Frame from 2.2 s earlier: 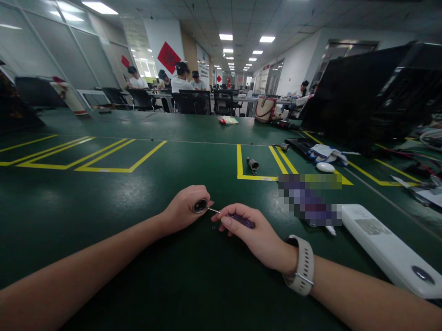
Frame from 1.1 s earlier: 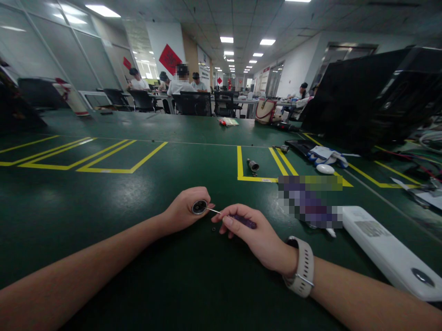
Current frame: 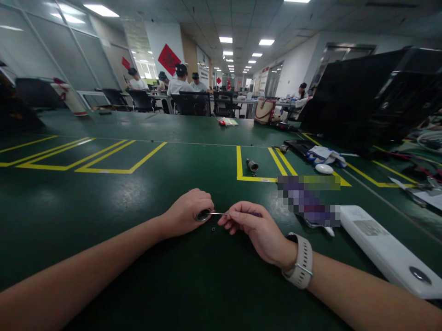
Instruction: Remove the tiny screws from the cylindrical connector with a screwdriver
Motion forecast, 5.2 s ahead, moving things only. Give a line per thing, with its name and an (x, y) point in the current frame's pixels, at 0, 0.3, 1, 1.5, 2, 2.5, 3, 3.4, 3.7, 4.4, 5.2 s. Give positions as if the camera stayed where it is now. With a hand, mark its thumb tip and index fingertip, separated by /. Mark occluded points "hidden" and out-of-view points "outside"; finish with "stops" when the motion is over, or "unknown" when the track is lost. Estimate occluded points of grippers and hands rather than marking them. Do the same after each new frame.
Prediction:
purple-handled screwdriver: (236, 214) (235, 218) (237, 219) (240, 221) (243, 224) (243, 222) (247, 215) (233, 227) (232, 223) (233, 215) (234, 219)
left hand: (209, 212)/(209, 217) (210, 213)/(209, 217) (213, 212)/(208, 217) (213, 212)/(209, 216) (214, 213)/(209, 216) (216, 220)/(208, 221) (214, 214)/(209, 215) (210, 210)/(207, 214) stops
right hand: (230, 213)/(226, 218) (226, 219)/(220, 222) (231, 216)/(228, 225) (234, 216)/(234, 230) (236, 219)/(237, 236) (238, 218)/(238, 233) (242, 208)/(241, 220) (223, 230)/(219, 229) (221, 229)/(219, 229) (225, 219)/(218, 218) (224, 222)/(219, 224)

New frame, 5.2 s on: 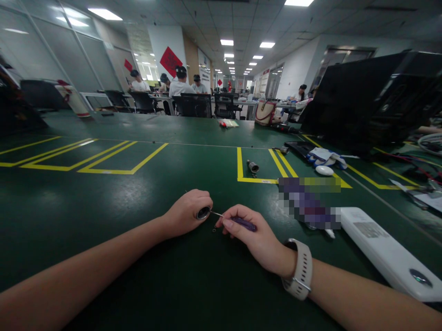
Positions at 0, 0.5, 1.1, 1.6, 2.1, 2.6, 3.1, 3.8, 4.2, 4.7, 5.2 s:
cylindrical metal connector: (203, 212) (204, 214) (204, 214) (200, 199) (198, 191) (200, 194) (182, 173) (199, 209) (205, 214) (211, 225) (208, 229)
purple-handled screwdriver: (234, 220) (236, 219) (242, 220) (238, 212) (217, 243) (214, 265) (248, 224) (247, 236) (254, 256) (245, 269) (241, 283)
left hand: (208, 210)/(207, 216) (207, 210)/(208, 215) (208, 210)/(209, 215) (208, 200)/(203, 201) (207, 193)/(201, 189) (211, 198)/(206, 192) (195, 174)/(193, 170) (199, 213)/(205, 197) (209, 218)/(212, 202) (217, 231)/(220, 213) (214, 232)/(219, 217)
right hand: (224, 222)/(220, 224) (228, 219)/(225, 223) (235, 214)/(235, 228) (230, 215)/(228, 213) (222, 254)/(205, 246) (214, 277)/(210, 280) (242, 199)/(247, 227) (233, 218)/(236, 244) (233, 241)/(246, 264) (230, 263)/(223, 264) (221, 273)/(216, 271)

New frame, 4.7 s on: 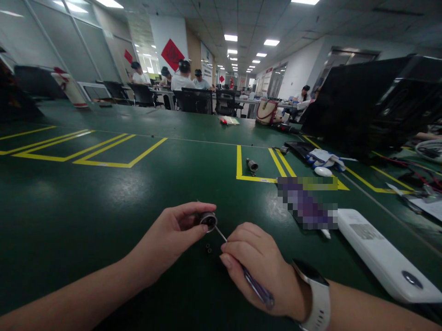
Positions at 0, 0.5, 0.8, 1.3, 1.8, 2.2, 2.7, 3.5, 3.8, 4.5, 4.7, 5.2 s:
cylindrical metal connector: (208, 222) (205, 225) (201, 215) (204, 214) (204, 214) (204, 213) (205, 213) (207, 221) (208, 226) (191, 199) (191, 197) (192, 190)
purple-handled screwdriver: (242, 267) (237, 280) (249, 248) (244, 246) (249, 268) (249, 240) (242, 245) (244, 266) (242, 268) (250, 216) (243, 209) (222, 194)
left hand: (214, 227)/(218, 209) (211, 228)/(217, 214) (208, 217)/(209, 203) (210, 217)/(209, 203) (211, 216)/(209, 205) (210, 214)/(210, 204) (210, 215)/(210, 205) (213, 224)/(217, 209) (211, 225)/(218, 214) (194, 200)/(198, 188) (195, 199)/(196, 186) (197, 194)/(195, 180)
right hand: (226, 260)/(220, 261) (217, 269)/(212, 267) (234, 232)/(234, 260) (227, 231)/(229, 259) (230, 258)/(230, 272) (233, 228)/(233, 253) (225, 232)/(232, 261) (226, 255)/(221, 261) (223, 259)/(216, 261) (237, 204)/(233, 219) (232, 198)/(229, 210) (212, 187)/(211, 196)

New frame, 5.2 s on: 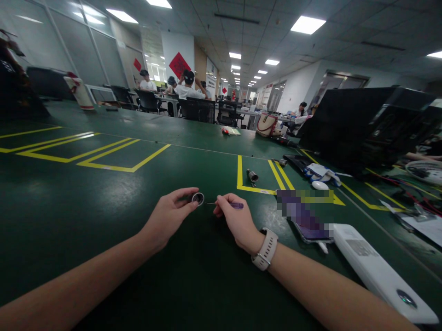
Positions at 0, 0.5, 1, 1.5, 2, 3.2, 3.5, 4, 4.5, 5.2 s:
cylindrical metal connector: (198, 199) (199, 200) (196, 194) (202, 199) (207, 207) (201, 214) (200, 214) (202, 198) (200, 188) (200, 194)
purple-handled screwdriver: (226, 204) (223, 206) (217, 198) (239, 216) (232, 224) (225, 240) (224, 241) (240, 208) (234, 203) (227, 208)
left hand: (203, 203)/(200, 189) (204, 203)/(202, 190) (201, 200)/(196, 188) (205, 203)/(202, 192) (209, 210)/(208, 198) (204, 212)/(210, 203) (203, 211)/(209, 204) (204, 204)/(210, 190) (208, 193)/(204, 188) (213, 194)/(204, 197)
right hand: (217, 196)/(215, 205) (213, 199)/(212, 210) (211, 197)/(212, 205) (228, 206)/(225, 220) (217, 214)/(216, 228) (211, 231)/(210, 241) (210, 233)/(211, 243) (229, 198)/(224, 208) (225, 199)/(229, 202) (217, 205)/(214, 208)

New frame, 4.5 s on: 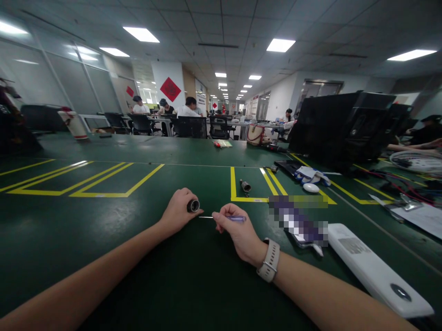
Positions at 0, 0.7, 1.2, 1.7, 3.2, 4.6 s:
cylindrical metal connector: (193, 206) (193, 213) (194, 214) (193, 214) (196, 219) (199, 222)
purple-handled screwdriver: (224, 218) (218, 224) (215, 221) (216, 221) (215, 223) (220, 231)
left hand: (202, 211)/(197, 206) (205, 212)/(197, 216) (208, 215)/(198, 219) (207, 216)/(198, 219) (208, 218)/(199, 222) (206, 221)/(202, 225)
right hand: (214, 216)/(219, 218) (208, 223)/(205, 226) (216, 219)/(211, 223) (215, 219)/(212, 224) (218, 219)/(214, 224) (210, 227)/(208, 238)

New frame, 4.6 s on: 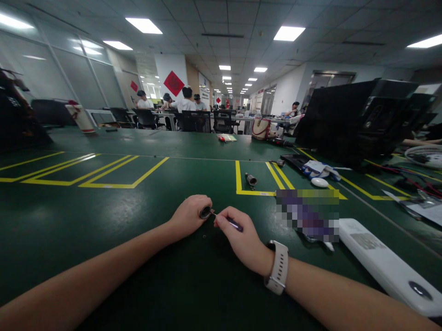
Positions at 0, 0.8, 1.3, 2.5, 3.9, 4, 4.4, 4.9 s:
right hand: (217, 217)/(215, 227) (223, 210)/(220, 219) (226, 209)/(222, 217) (219, 214)/(216, 225) (228, 206)/(223, 218) (224, 211)/(219, 223) (227, 207)/(224, 220) (229, 205)/(227, 217)

